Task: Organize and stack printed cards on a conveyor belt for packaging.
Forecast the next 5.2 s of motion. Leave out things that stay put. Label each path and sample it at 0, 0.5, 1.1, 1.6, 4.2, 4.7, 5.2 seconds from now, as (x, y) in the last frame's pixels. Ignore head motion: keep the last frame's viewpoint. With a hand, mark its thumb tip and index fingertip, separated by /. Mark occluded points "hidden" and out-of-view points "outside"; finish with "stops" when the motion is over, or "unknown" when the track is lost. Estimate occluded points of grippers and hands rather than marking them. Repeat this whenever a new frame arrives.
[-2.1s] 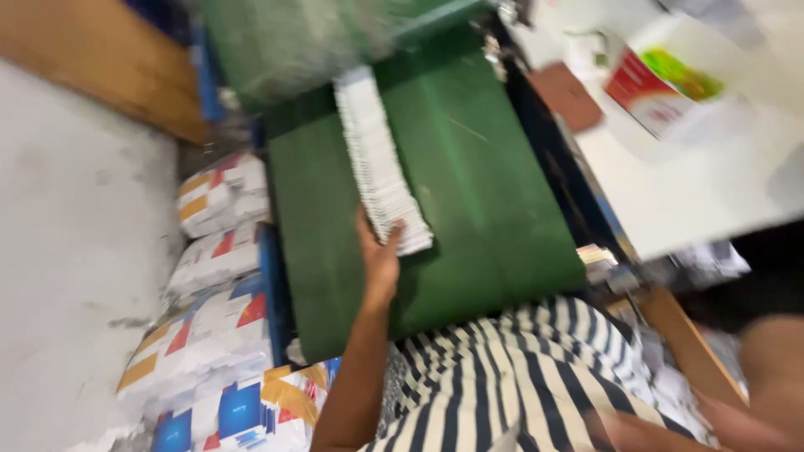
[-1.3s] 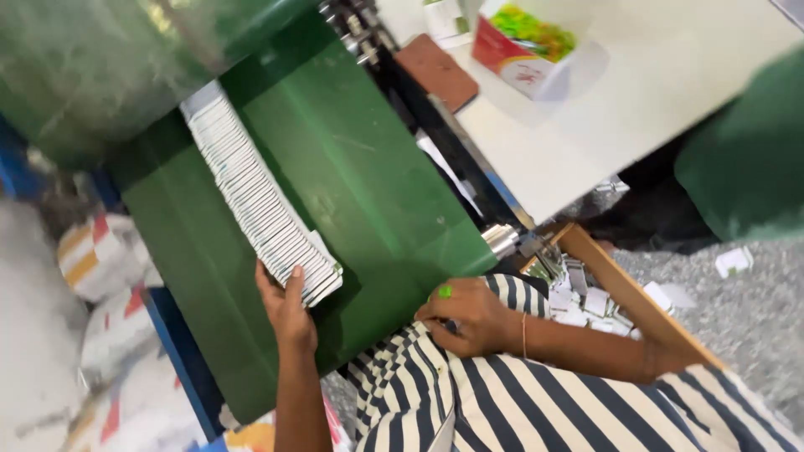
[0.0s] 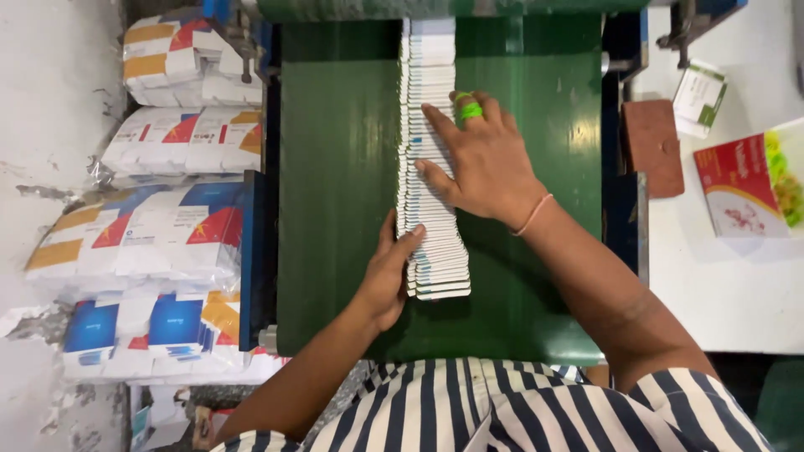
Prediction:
stack of white and green printed cards: (433, 213) (426, 195) (534, 74) (558, 53) outside outside outside
left hand: (419, 228)/(401, 205) (414, 176)/(390, 152) (541, 135)/(545, 30) (566, 68)/(556, 19) unknown
right hand: (420, 164)/(429, 106) (425, 179)/(424, 147) (541, 135)/(599, 40) (534, 105)/(620, 17) outside (689, 313)/(715, 296) (530, 290)/(535, 263)

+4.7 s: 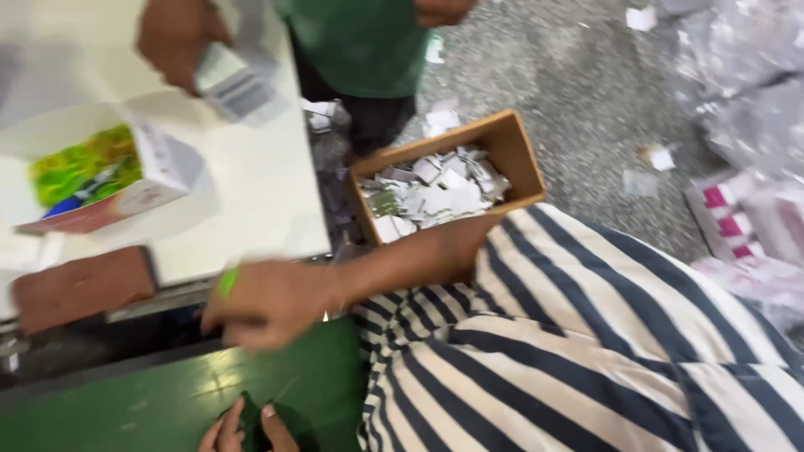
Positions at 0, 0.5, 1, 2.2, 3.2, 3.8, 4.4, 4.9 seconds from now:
stack of white and green printed cards: outside outside outside outside outside outside (193, 224) (237, 112)
right hand: (243, 331)/(219, 316) outside outside outside outside outside (194, 275)/(172, 201) (236, 141)/(264, 76)

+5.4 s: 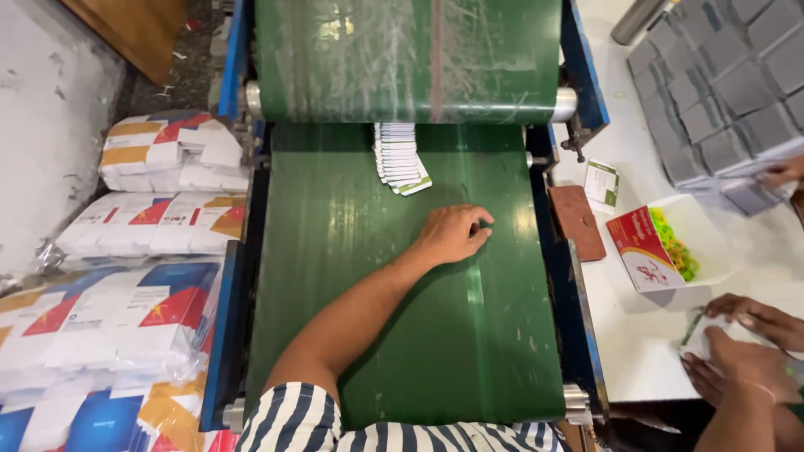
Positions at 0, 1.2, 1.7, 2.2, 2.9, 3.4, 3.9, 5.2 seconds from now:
stack of white and green printed cards: (400, 159) (388, 153) (386, 158) (389, 160) (392, 159) (391, 183) stops
left hand: (487, 232)/(488, 221) (406, 194)/(356, 143) (404, 205)/(355, 145) (406, 208)/(351, 150) (407, 209)/(351, 155) (410, 219)/(356, 171) (406, 216)/(353, 175) (400, 219)/(347, 190)
right hand: (708, 333)/(751, 347) (457, 312)/(460, 289) (467, 295)/(470, 280) (468, 296)/(471, 284) (464, 292)/(469, 283) (456, 294)/(462, 285) (453, 293)/(458, 285) (452, 297)/(457, 291)

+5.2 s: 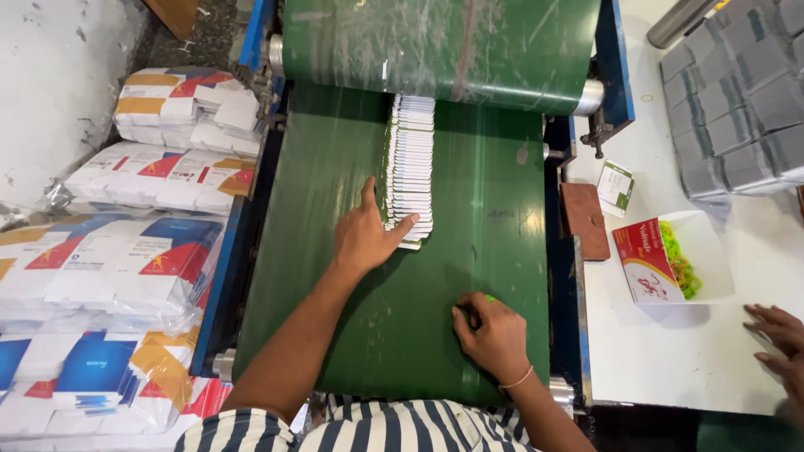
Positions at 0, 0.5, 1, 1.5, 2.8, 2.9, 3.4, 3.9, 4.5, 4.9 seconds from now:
stack of white and green printed cards: (410, 182) (411, 186) (406, 193) (409, 196) (404, 149) (405, 146) (474, 171) (501, 160) (500, 172) (501, 176)
left hand: (415, 219)/(364, 179) (404, 212)/(369, 186) (405, 205)/(372, 184) (407, 214)/(375, 188) (399, 131)/(371, 124) (399, 129)/(373, 115) (458, 219)/(467, 170) (508, 163)/(500, 116) (503, 170)/(496, 126) (509, 173)/(501, 131)
right hand: (455, 310)/(463, 305) (455, 245)/(463, 216) (454, 209)/(453, 191) (449, 214)/(448, 196) (408, 121)/(413, 99) (407, 122)/(411, 100) (471, 213)/(494, 187) (493, 217)/(513, 177) stops

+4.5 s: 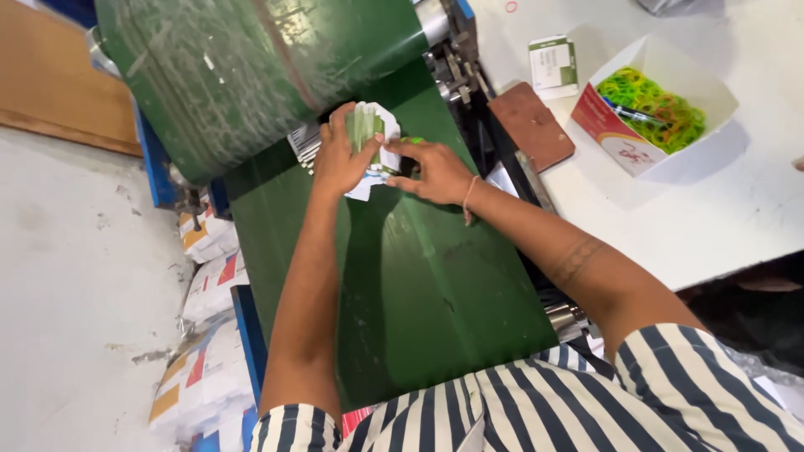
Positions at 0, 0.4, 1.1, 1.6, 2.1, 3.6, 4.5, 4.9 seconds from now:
stack of white and green printed cards: (373, 144) (373, 148) (373, 149) (377, 126) (378, 118) (408, 187) (693, 154) (719, 153)
left hand: (380, 138)/(349, 103) (384, 139)/(354, 105) (385, 137)/(354, 105) (384, 111)/(353, 90) (387, 118)/(350, 91) (396, 176)/(376, 147) (426, 193)/(421, 185) (428, 194)/(423, 186)
right hand: (391, 185)/(386, 145) (395, 189)/(389, 144) (401, 185)/(387, 138) (402, 137)/(396, 112) (391, 125)/(395, 101) (452, 183)/(474, 135) (696, 153)/(798, 139) (721, 149)/(754, 141)

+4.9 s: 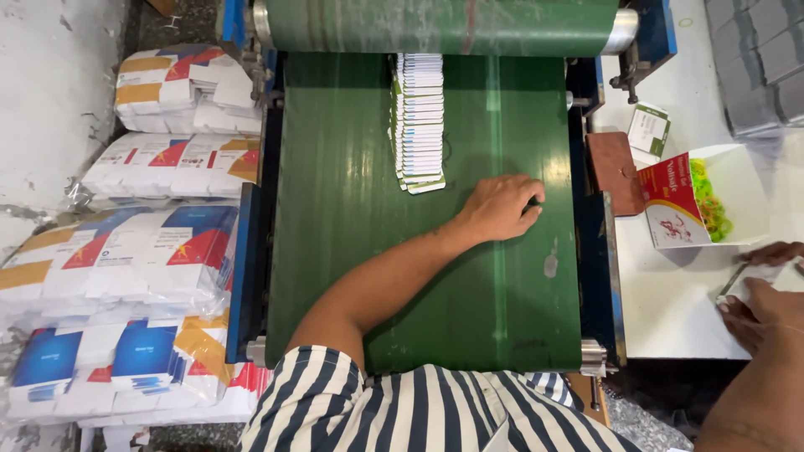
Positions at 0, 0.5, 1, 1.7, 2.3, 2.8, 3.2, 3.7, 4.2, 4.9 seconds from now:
stack of white and green printed cards: (760, 281) (782, 304) (782, 304) hidden hidden hidden hidden hidden hidden hidden
stack of white and green printed cards: (418, 129) (418, 129) (415, 143) (417, 139) (414, 100) (385, 174) (498, 141) (498, 154) (495, 159) (496, 168)
left hand: (537, 209)/(535, 198) (536, 211)/(535, 206) (439, 198)/(379, 147) (424, 133)/(384, 130) (410, 70)/(417, 81) (381, 194)/(365, 146) (500, 152)/(518, 97) (502, 142)/(506, 111) (500, 143)/(504, 115) (507, 159)/(509, 124)
right hand: (748, 275)/(770, 280) (602, 261)/(639, 245) (492, 297)/(498, 268) (494, 307)/(500, 281) (493, 309)/(499, 285) (510, 278)/(536, 229) (513, 147)/(534, 85) (509, 170)/(539, 122) (511, 178)/(534, 141) (516, 197)/(520, 172)

